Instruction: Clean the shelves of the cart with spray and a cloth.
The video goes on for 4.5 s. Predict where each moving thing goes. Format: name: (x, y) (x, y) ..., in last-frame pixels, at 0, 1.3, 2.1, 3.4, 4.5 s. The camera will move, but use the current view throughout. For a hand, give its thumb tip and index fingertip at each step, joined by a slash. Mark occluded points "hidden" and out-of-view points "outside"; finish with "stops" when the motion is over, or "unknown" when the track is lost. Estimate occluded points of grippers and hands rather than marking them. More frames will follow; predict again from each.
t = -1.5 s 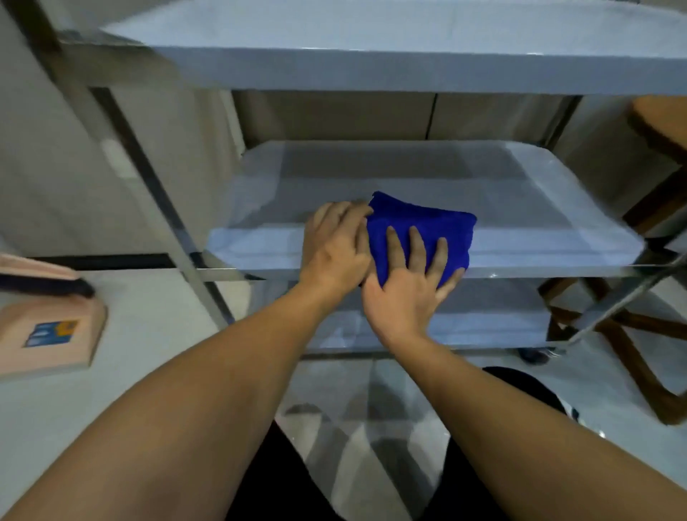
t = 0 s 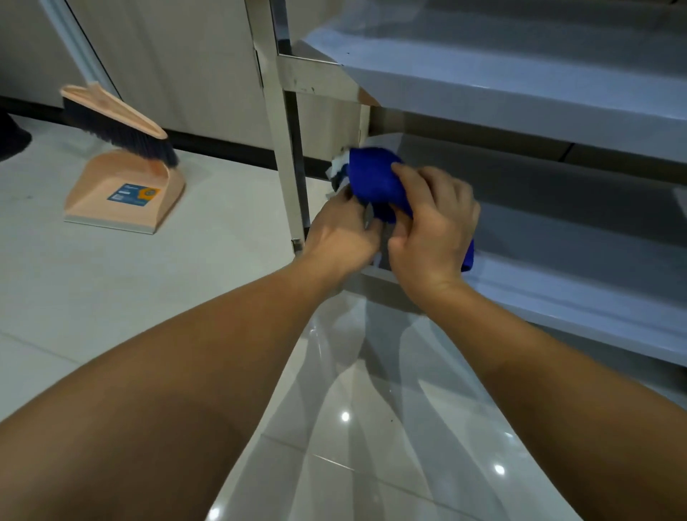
blue cleaning cloth: (395, 196) (385, 149) (415, 189) (451, 155) (499, 240)
left hand: (378, 213)/(375, 210) (373, 214)/(363, 209) (368, 203)/(365, 212) (430, 213)/(419, 197) (436, 221)/(420, 196)
right hand: (407, 211)/(404, 169) (364, 149)/(383, 123) (388, 196)/(401, 168) (427, 168)/(449, 145) (480, 265)/(486, 232)

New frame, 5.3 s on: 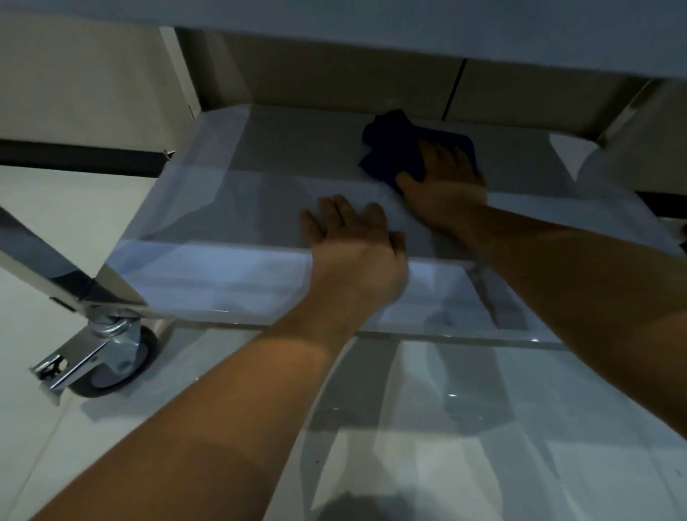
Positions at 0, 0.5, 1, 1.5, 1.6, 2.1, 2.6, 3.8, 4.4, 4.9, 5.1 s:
blue cleaning cloth: (413, 153) (416, 130) (484, 236) (546, 284) (533, 258) (512, 152) (518, 158) (610, 212) (560, 144) (433, 134) (332, 132)
left hand: (393, 230)/(370, 202) (384, 244)/(357, 231) (392, 230)/(370, 199) (450, 250)/(449, 210) (459, 243)/(445, 205) (492, 255)/(458, 230) (498, 249)/(465, 215) (597, 289)/(535, 249) (587, 286)/(544, 240) (348, 239)/(332, 225) (242, 263)/(227, 242)
right hand: (400, 173)/(423, 141) (404, 151)/(423, 127) (484, 275)/(487, 235) (496, 294)/(521, 243) (494, 267)/(519, 221) (484, 157)/(515, 134) (498, 168)/(514, 150) (589, 216)/(610, 194) (548, 144)/(548, 156) (392, 132)/(420, 116) (288, 139)/(318, 115)

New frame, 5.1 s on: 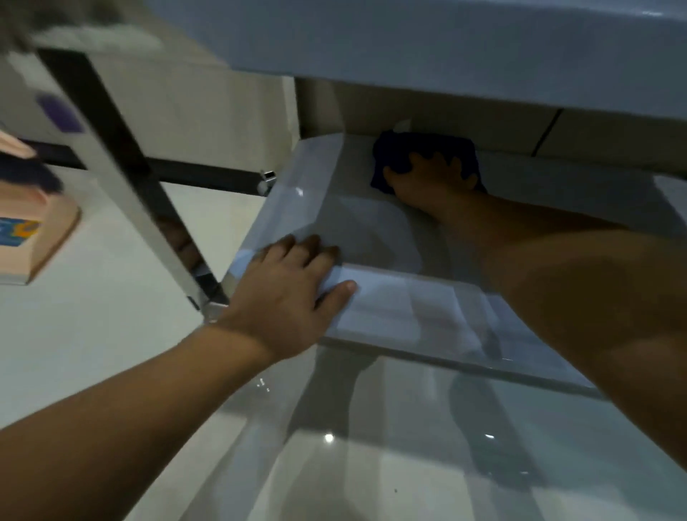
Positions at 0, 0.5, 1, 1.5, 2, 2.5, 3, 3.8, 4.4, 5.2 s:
blue cleaning cloth: (424, 161) (302, 176) (472, 211) outside outside outside (632, 405) (300, 305) (651, 400) hidden
left hand: (347, 281)/(326, 258) (332, 274)/(321, 264) (451, 292)/(425, 267) outside/(618, 311) outside/(632, 315) (555, 360)/(537, 299) (494, 343)/(488, 346) (258, 263)/(273, 240) (580, 330)/(550, 317) outside
right hand: (384, 166)/(410, 145) (267, 194)/(290, 168) (432, 224)/(453, 190) outside outside outside (521, 381)/(550, 307) (262, 340)/(244, 288) (585, 396)/(569, 336) outside

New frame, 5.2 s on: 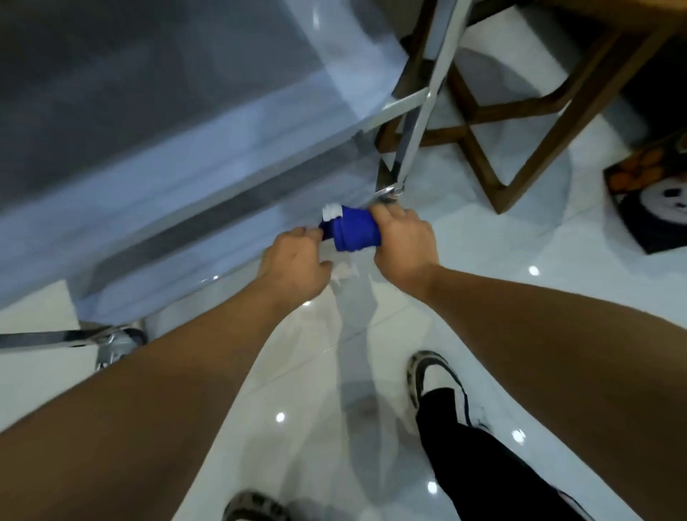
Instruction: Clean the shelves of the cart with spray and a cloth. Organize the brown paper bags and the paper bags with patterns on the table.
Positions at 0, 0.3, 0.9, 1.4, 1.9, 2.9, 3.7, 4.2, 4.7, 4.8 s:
blue cleaning cloth: (360, 228) (636, 129) hidden hidden hidden hidden hidden hidden hidden hidden
left hand: (325, 262)/(318, 236) (437, 222)/(422, 183) unknown
right hand: (386, 249)/(370, 217) (580, 249)/(546, 167) unknown

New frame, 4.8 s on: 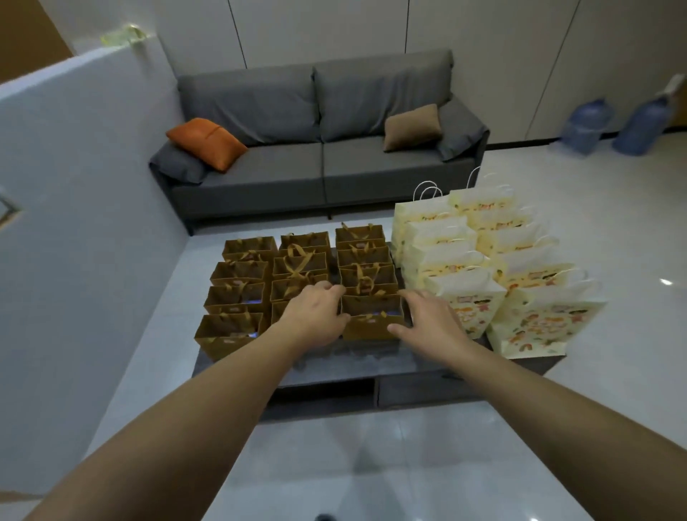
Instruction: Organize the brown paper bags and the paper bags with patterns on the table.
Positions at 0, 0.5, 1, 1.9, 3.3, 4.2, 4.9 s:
left hand: (349, 313)/(345, 282) (286, 330)/(288, 309) (237, 304)/(237, 298) (209, 287)/(213, 286) (226, 277)/(226, 272) (230, 281)/(236, 260) (233, 273)/(234, 274)
right hand: (386, 322)/(399, 285) (322, 337)/(337, 308) (271, 305)/(282, 287) (232, 298)/(247, 290) (245, 275)/(242, 270) (244, 280)/(245, 282) (252, 250)/(253, 249)

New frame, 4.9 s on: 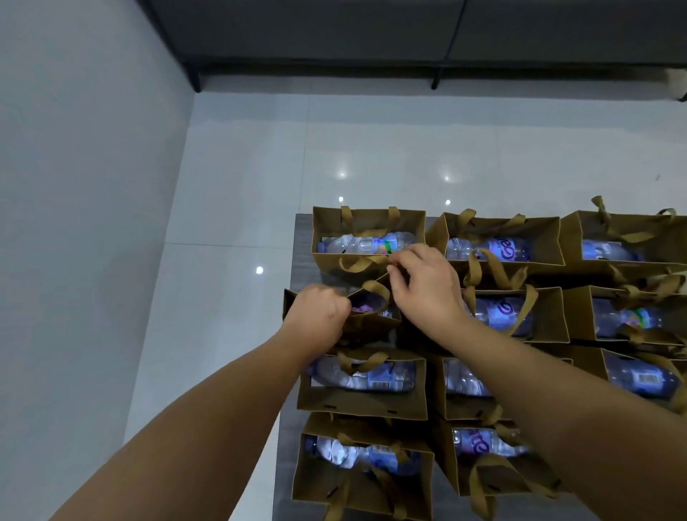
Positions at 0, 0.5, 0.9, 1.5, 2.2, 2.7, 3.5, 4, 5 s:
brown paper bag with pink-label bottle: (343, 309) (259, 299) (227, 270) (369, 246) (367, 236) stops
brown paper bag with green-label bottle: (368, 241) (369, 249) (360, 291) (367, 309) (366, 306) (366, 306) (365, 301) (363, 322) (365, 319)
left hand: (343, 311)/(341, 306) (247, 301)/(247, 304) (217, 267)/(216, 272) (363, 247)/(363, 249) (366, 241)/(368, 231) (340, 257)/(336, 219) (331, 312)/(334, 310) (336, 390)/(337, 381) (317, 309)/(301, 301)
right hand: (392, 266)/(391, 256) (373, 255)/(374, 254) (370, 305)/(365, 300) (384, 289)/(387, 283) (409, 246)/(407, 245) (415, 258)/(418, 245) (392, 317)/(387, 303) (384, 414)/(380, 410) (412, 325)/(419, 307)

